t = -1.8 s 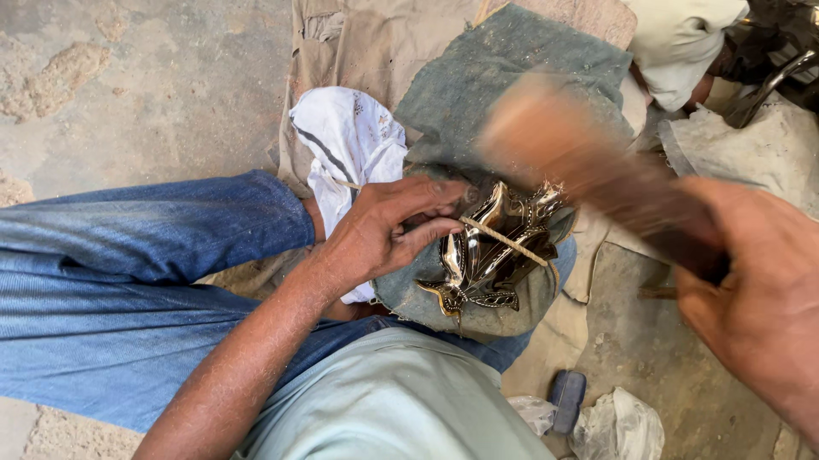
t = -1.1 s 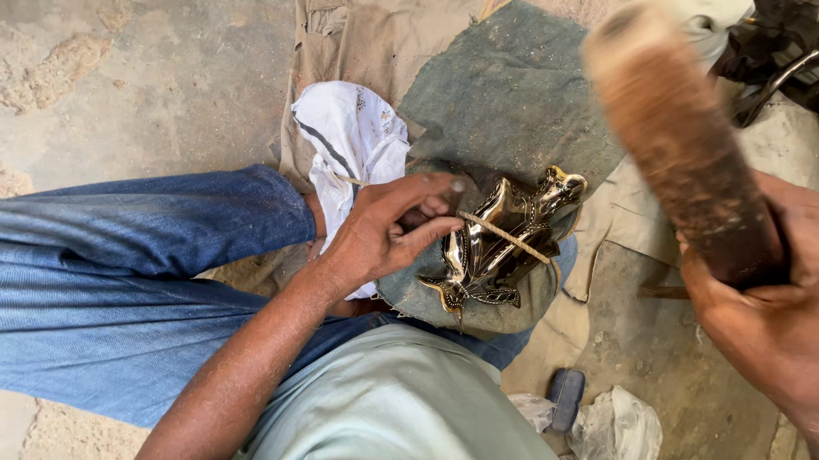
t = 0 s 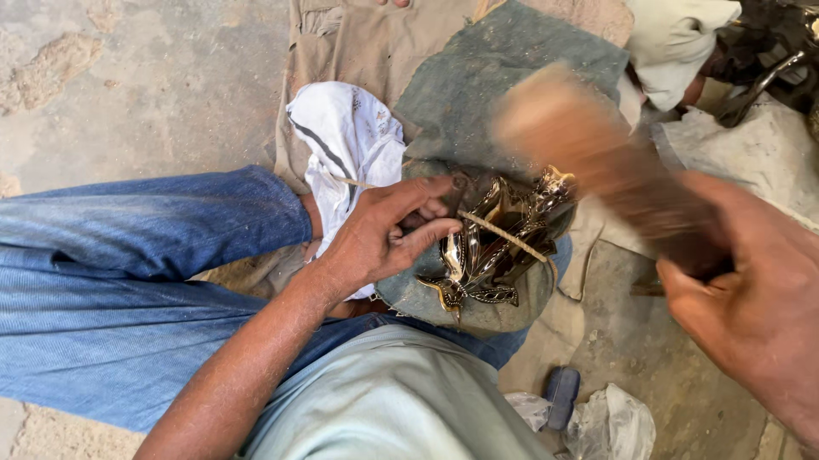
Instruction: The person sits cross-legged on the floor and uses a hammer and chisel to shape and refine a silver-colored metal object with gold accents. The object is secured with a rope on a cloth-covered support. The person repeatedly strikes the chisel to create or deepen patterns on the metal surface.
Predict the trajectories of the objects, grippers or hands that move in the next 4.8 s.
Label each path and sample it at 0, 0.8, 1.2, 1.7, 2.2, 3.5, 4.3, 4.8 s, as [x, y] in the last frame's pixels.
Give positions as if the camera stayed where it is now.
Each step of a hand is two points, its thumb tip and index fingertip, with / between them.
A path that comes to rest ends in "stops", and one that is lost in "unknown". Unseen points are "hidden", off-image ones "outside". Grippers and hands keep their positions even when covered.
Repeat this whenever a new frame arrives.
wooden mallet stick: [614, 172] [579, 209] [581, 219] [573, 191] [627, 164] [593, 178] [544, 232] [564, 222]
small steel chisel: [454, 194] hidden hidden [455, 207] [454, 213] [440, 225] [432, 228] [427, 230]
left hand: [452, 231]/[453, 184] [459, 241]/[462, 204] [460, 242]/[464, 210] [454, 234]/[454, 184] [454, 243]/[454, 194] [451, 252]/[438, 214] [441, 244]/[431, 220] [445, 249]/[431, 217]
right hand: [670, 271]/[674, 192] [680, 265]/[667, 195] [674, 264]/[652, 194] [677, 274]/[650, 189] [677, 241]/[676, 179] [668, 247]/[669, 181] [664, 292]/[630, 203] [653, 265]/[643, 211]

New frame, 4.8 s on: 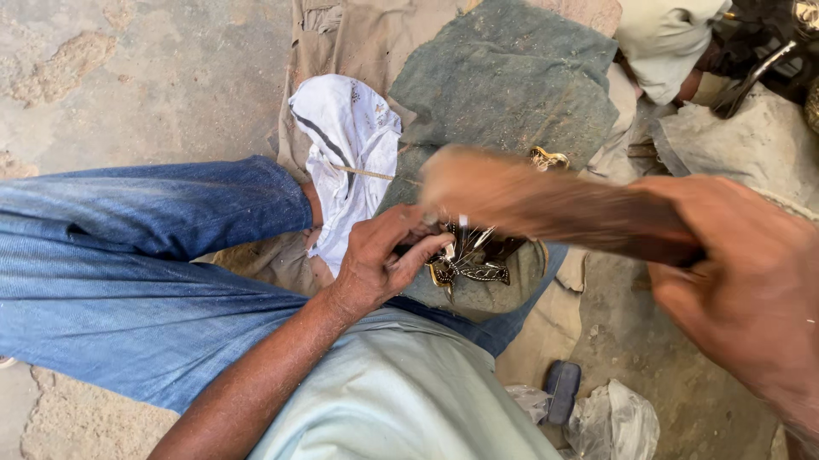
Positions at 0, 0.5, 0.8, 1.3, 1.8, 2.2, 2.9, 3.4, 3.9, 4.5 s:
wooden mallet stick: [563, 211] [551, 218] [556, 220] [551, 288] [462, 358] [449, 361] [501, 342] [484, 356] [469, 344] [560, 344]
small steel chisel: [430, 224] [406, 210] [392, 201] [366, 186] [372, 160] [411, 148] [422, 211] [474, 206] [532, 201] [605, 232]
left hand: [448, 242]/[433, 211] [444, 244]/[433, 223] [445, 246]/[436, 218] [386, 200]/[368, 178] [391, 175]/[376, 159] [417, 181]/[412, 156] [428, 224]/[432, 201] [410, 285]/[442, 267] [543, 212]/[551, 204] [595, 244]/[624, 235]
right hand: [653, 251]/[640, 196] [655, 253]/[657, 197] [665, 259]/[670, 222] [522, 322]/[531, 301] [442, 379]/[479, 322] [437, 377]/[465, 338] [480, 319]/[495, 308] [487, 333]/[503, 314] [463, 350]/[476, 329] [501, 355]/[527, 339]

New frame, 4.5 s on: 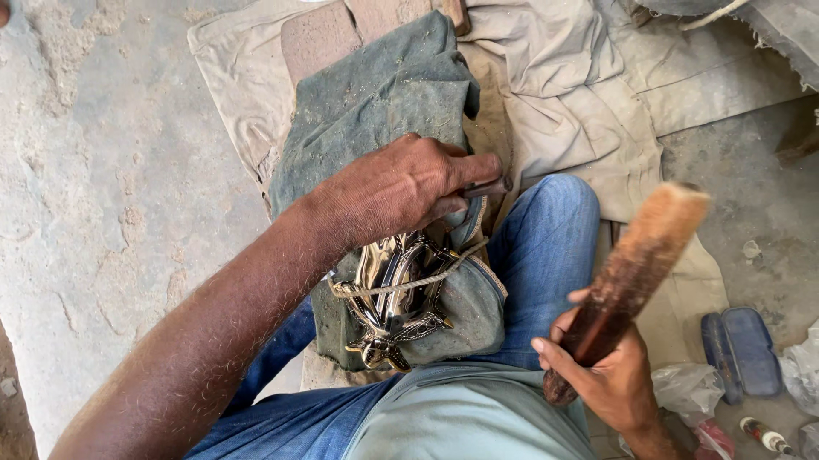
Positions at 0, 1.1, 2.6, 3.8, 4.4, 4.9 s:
wooden mallet stick: [623, 291] [595, 276] [606, 284] [712, 288] [657, 242] [696, 223]
small steel chisel: [480, 190] [495, 209] [483, 219] [466, 215] [461, 205] [441, 200]
left hand: [477, 211]/[509, 173] [463, 191]/[516, 192] [454, 207]/[503, 211] [441, 212]/[487, 210] [434, 207]/[475, 189] [434, 218]/[454, 181]
right hand: [547, 342]/[574, 308] [556, 314]/[582, 305] [574, 319]/[598, 313] [622, 301]/[651, 299] [651, 282]/[687, 273] [668, 272]/[710, 245]

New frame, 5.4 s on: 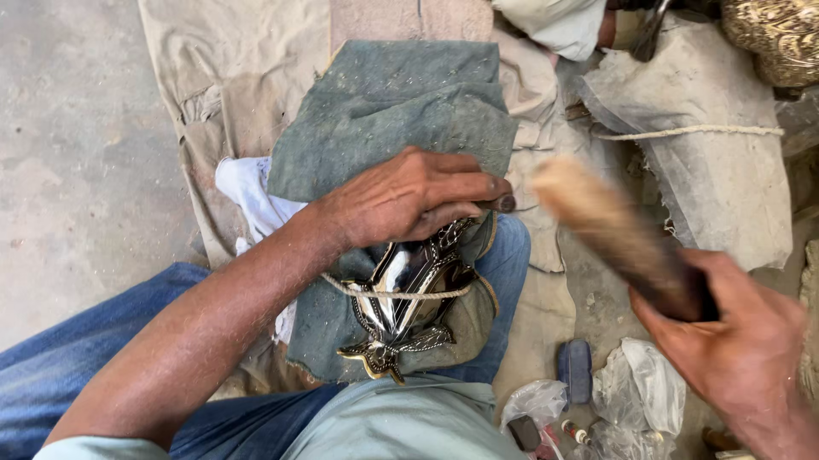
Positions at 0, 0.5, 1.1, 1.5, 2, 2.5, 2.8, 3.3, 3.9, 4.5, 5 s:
wooden mallet stick: [623, 243] [594, 265] [473, 368] [473, 368] [473, 368] [523, 298] [604, 226] [537, 200] [528, 198] [543, 164] [510, 184]
small steel chisel: [493, 202] [410, 158] [353, 319] [360, 352] [322, 272] [436, 174] [444, 170] hidden hidden [409, 160] [411, 158]
silver vase with gold accents: [407, 286] [407, 286] [395, 270] [393, 271] [411, 251] stops
left hand: [480, 218]/[505, 190] [426, 186]/[424, 165] [382, 328]/[371, 316] [397, 334]/[381, 327] [350, 277]/[342, 262] [447, 186]/[454, 160] [445, 181]/[456, 142] [417, 186]/[452, 157] [423, 170]/[434, 141] [415, 169]/[419, 145] [414, 170]/[410, 138]
right hand: [636, 291]/[682, 267] [553, 308]/[569, 288] [432, 267]/[442, 236] [435, 263]/[435, 242] [466, 252]/[464, 224] [513, 330]/[518, 272] [538, 289]/[557, 258] [539, 250]/[564, 216] [545, 256]/[569, 223] [545, 236]/[572, 208] [543, 241]/[565, 197]

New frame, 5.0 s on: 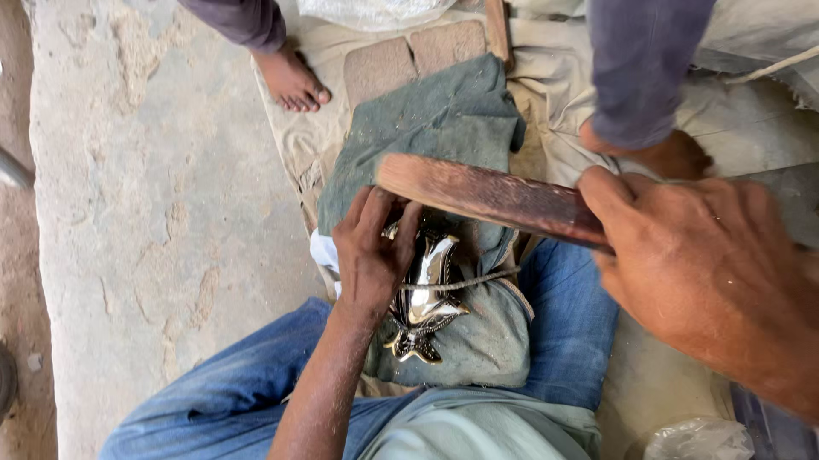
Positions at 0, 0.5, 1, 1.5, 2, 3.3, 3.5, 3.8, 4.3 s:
wooden mallet stick: [496, 202] [460, 178] [468, 145] [470, 169] [469, 98] [580, 83] [604, 50] [708, 83] [552, 122]
small steel chisel: [410, 195] [412, 193] [413, 190] [417, 193] stops
left hand: [417, 204]/[401, 180] [419, 208]/[400, 179] [427, 209]/[408, 186] [430, 211]/[414, 176] [434, 212]/[422, 180] [431, 219]/[416, 174] stops
right hand: [589, 255]/[603, 200] [573, 238]/[583, 178] [559, 232]/[561, 158] [566, 217]/[573, 170] [536, 181]/[553, 136] [638, 177]/[623, 122] [615, 156]/[598, 102] [660, 128]/[665, 89] [664, 154]/[617, 117]

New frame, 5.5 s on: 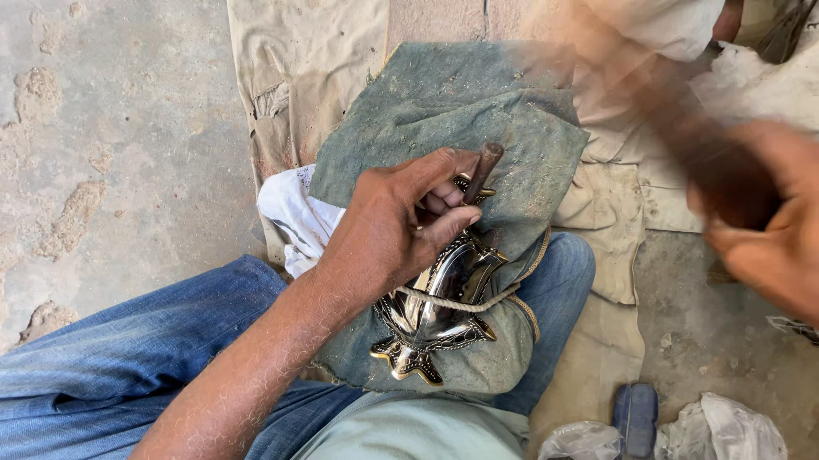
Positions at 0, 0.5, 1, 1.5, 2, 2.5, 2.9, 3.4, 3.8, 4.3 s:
wooden mallet stick: [678, 121] [615, 142] [734, 112] [648, 157] [790, 156] [706, 298] [727, 333] [704, 327] [636, 321] [736, 336]
small steel chisel: [479, 179] [475, 182] [473, 186] [474, 185] [462, 193] [554, 254] [554, 273] [547, 270] [543, 267] [539, 264]
left hand: [474, 221]/[476, 166] [472, 218]/[476, 162] [470, 223]/[481, 166] [465, 225]/[477, 169] [459, 231]/[464, 177] [543, 273]/[577, 233] [536, 290]/[583, 261] [529, 289]/[582, 254] [522, 289]/[573, 256] [521, 285]/[571, 252]
right hand: [716, 230]/[688, 172] [700, 224]/[676, 175] [712, 219]/[702, 176] [713, 216]/[704, 180] [707, 214]/[699, 156] [605, 353]/[626, 316] [620, 366]/[649, 348] [622, 363]/[650, 351] [617, 365]/[644, 344] [645, 359]/[671, 342]

